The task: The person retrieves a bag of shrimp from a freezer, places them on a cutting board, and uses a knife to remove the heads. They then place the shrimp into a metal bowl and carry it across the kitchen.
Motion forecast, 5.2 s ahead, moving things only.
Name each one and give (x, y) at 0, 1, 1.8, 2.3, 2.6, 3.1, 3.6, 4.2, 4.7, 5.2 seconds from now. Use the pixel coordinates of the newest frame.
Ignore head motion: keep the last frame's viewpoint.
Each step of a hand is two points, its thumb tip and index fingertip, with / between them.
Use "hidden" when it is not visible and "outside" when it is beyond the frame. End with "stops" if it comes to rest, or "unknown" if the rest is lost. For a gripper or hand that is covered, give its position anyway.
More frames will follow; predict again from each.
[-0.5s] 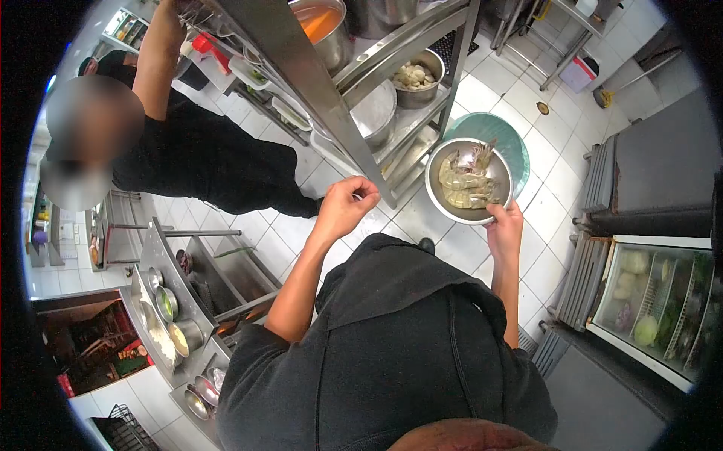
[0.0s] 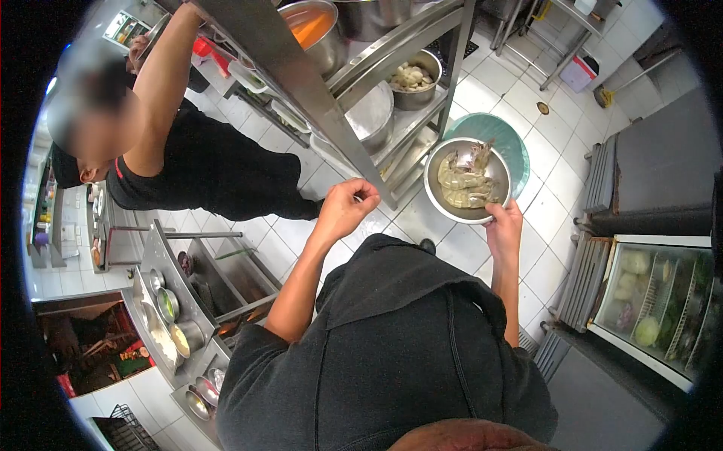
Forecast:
metal bowl of raw shrimp: (468, 180) (476, 184) (497, 181) (515, 175) (530, 191) (552, 214) (572, 246) (574, 250) (571, 241) (568, 239)
left hand: (376, 200)/(373, 198) (382, 204)/(379, 202) (391, 204)/(388, 202) (394, 205)/(390, 203) (405, 204)/(401, 203) (428, 207)/(424, 206) (457, 220)/(453, 219) (465, 223)/(462, 221) (464, 223)/(460, 220) (460, 228)/(456, 225)
right hand: (490, 203)/(491, 190) (495, 208)/(498, 200) (512, 207)/(515, 198) (527, 204)/(531, 196) (539, 218)/(543, 213) (557, 240)/(560, 235) (569, 271)/(573, 264) (572, 277)/(575, 271) (570, 268)/(574, 263) (569, 266)/(573, 262)

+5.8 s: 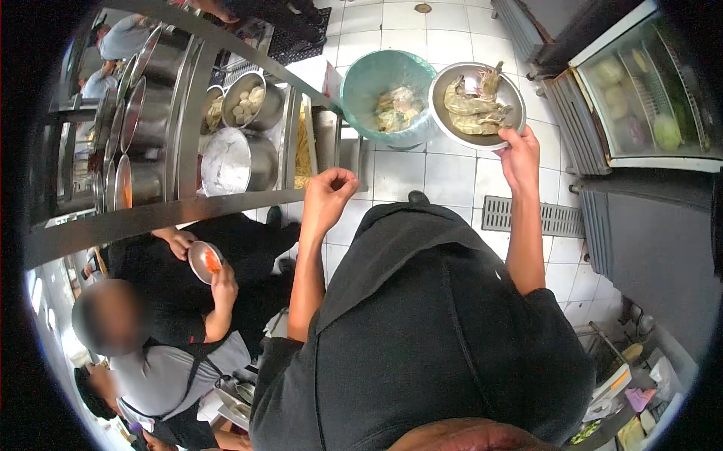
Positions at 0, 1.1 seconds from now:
metal bowl of raw shrimp: (477, 106) (460, 110)
left hand: (355, 183)/(352, 184) (379, 166)/(377, 164)
right hand: (503, 130)/(504, 121) (488, 133)/(488, 120)

